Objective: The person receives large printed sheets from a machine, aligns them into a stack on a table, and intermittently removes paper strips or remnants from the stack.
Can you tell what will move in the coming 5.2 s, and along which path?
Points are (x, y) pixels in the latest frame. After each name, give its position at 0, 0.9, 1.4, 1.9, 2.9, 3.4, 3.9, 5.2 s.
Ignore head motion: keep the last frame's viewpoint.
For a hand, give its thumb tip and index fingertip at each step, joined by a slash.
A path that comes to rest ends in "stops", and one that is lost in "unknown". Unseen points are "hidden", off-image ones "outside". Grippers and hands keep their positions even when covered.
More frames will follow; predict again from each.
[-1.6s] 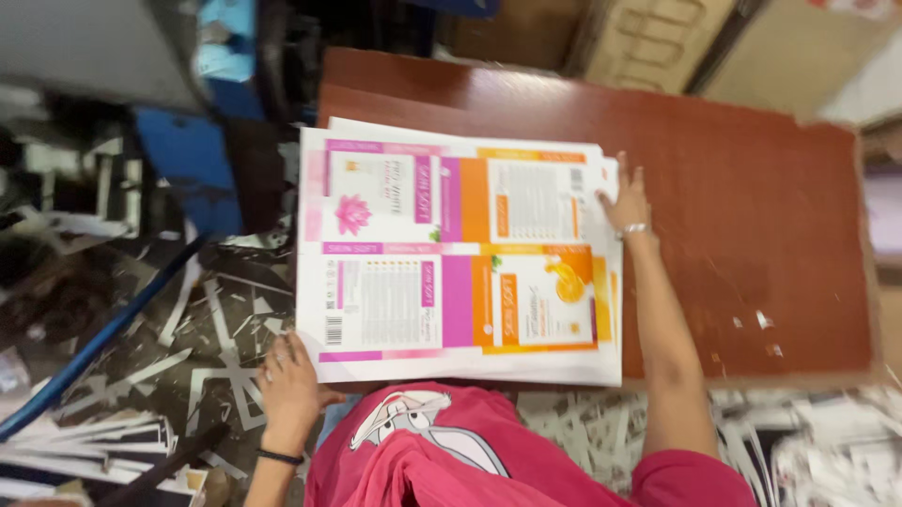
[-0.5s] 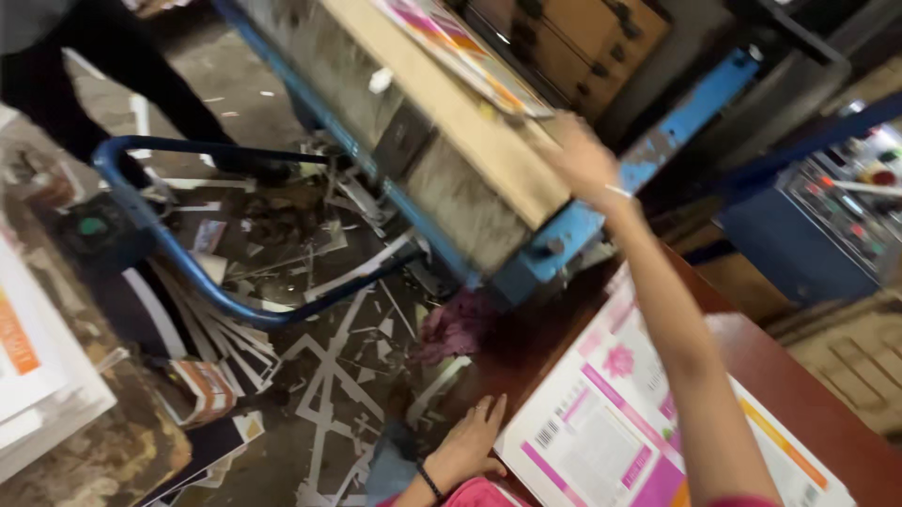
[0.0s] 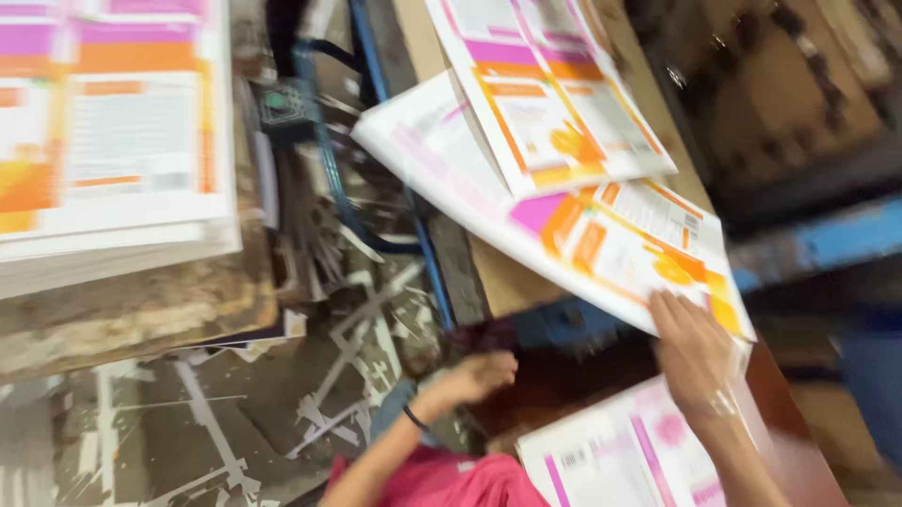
pink and orange printed sheet: (557, 197) outside outside (680, 492) hidden hidden hidden hidden
pink and orange printed sheet: (543, 70) hidden hidden (599, 29) outside outside outside hidden
left hand: (511, 383)/(511, 354) (556, 419)/(561, 369) (548, 424)/(542, 381) (486, 384)/(474, 363) (550, 416)/(553, 388) (505, 426)/(549, 398) (513, 404)/(534, 372) (525, 405)/(534, 381)
right hand: (675, 322)/(656, 293) outside outside (650, 172)/(666, 157) outside outside outside/(850, 499) outside

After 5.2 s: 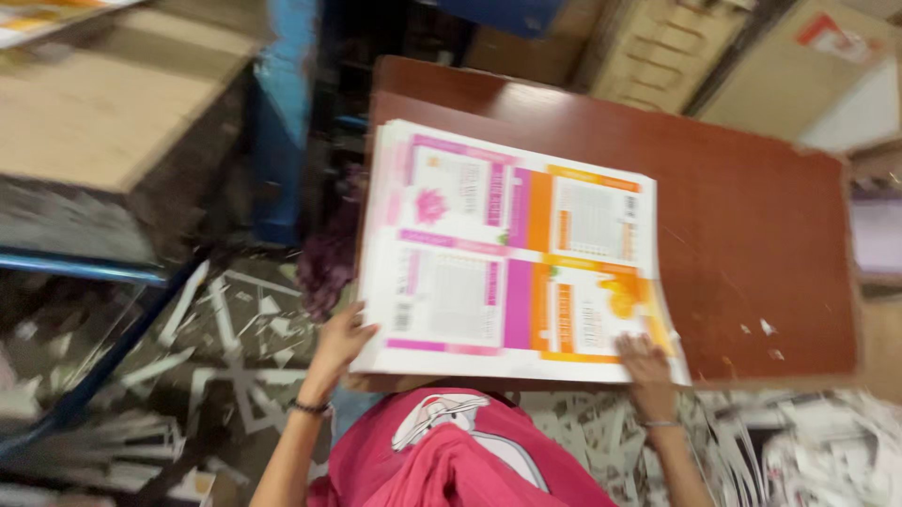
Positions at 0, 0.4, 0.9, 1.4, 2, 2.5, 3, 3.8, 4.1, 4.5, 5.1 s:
pink and orange printed sheet: (521, 256) (524, 237) (521, 262) (494, 256) (494, 256) hidden hidden hidden hidden hidden hidden
pink and orange printed sheet: hidden hidden hidden hidden (163, 147) (533, 255) (525, 265) (522, 267) (522, 267) (522, 267) hidden
pink and orange printed sheet: hidden hidden hidden hidden outside hidden hidden hidden outside (196, 188) (536, 261)
left hand: (375, 325)/(364, 300) (370, 362)/(341, 298) (364, 345)/(347, 325) (348, 372)/(297, 347) (257, 355)/(296, 332) (393, 325)/(386, 308) (369, 351)/(355, 312) (342, 359)/(318, 338) (344, 353)/(330, 341) (176, 379)/(237, 342) (403, 304)/(386, 280)
right hand: (642, 371)/(614, 334) (644, 213)/(666, 179) (617, 181)/(634, 153) outside (386, 159)/(359, 147) (643, 374)/(625, 336) (647, 192)/(655, 174) outside (11, 14)/(12, 0) (434, 196)/(402, 178) (651, 352)/(649, 316)

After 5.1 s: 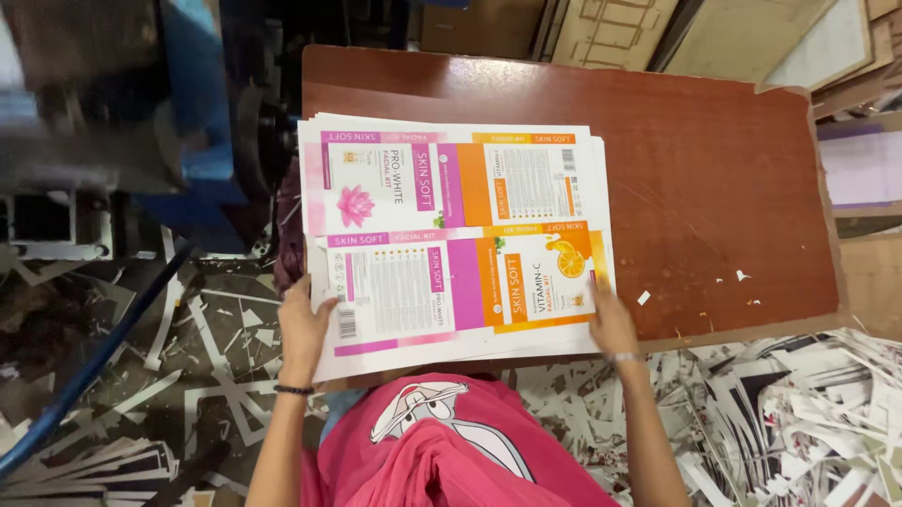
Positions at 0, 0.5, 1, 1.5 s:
left hand: (333, 298)/(311, 277) (319, 296)/(302, 269) (268, 339)/(245, 329) (272, 360)/(264, 359)
right hand: (598, 313)/(592, 277) (589, 264)/(601, 253) (452, 35)/(460, 31) outside

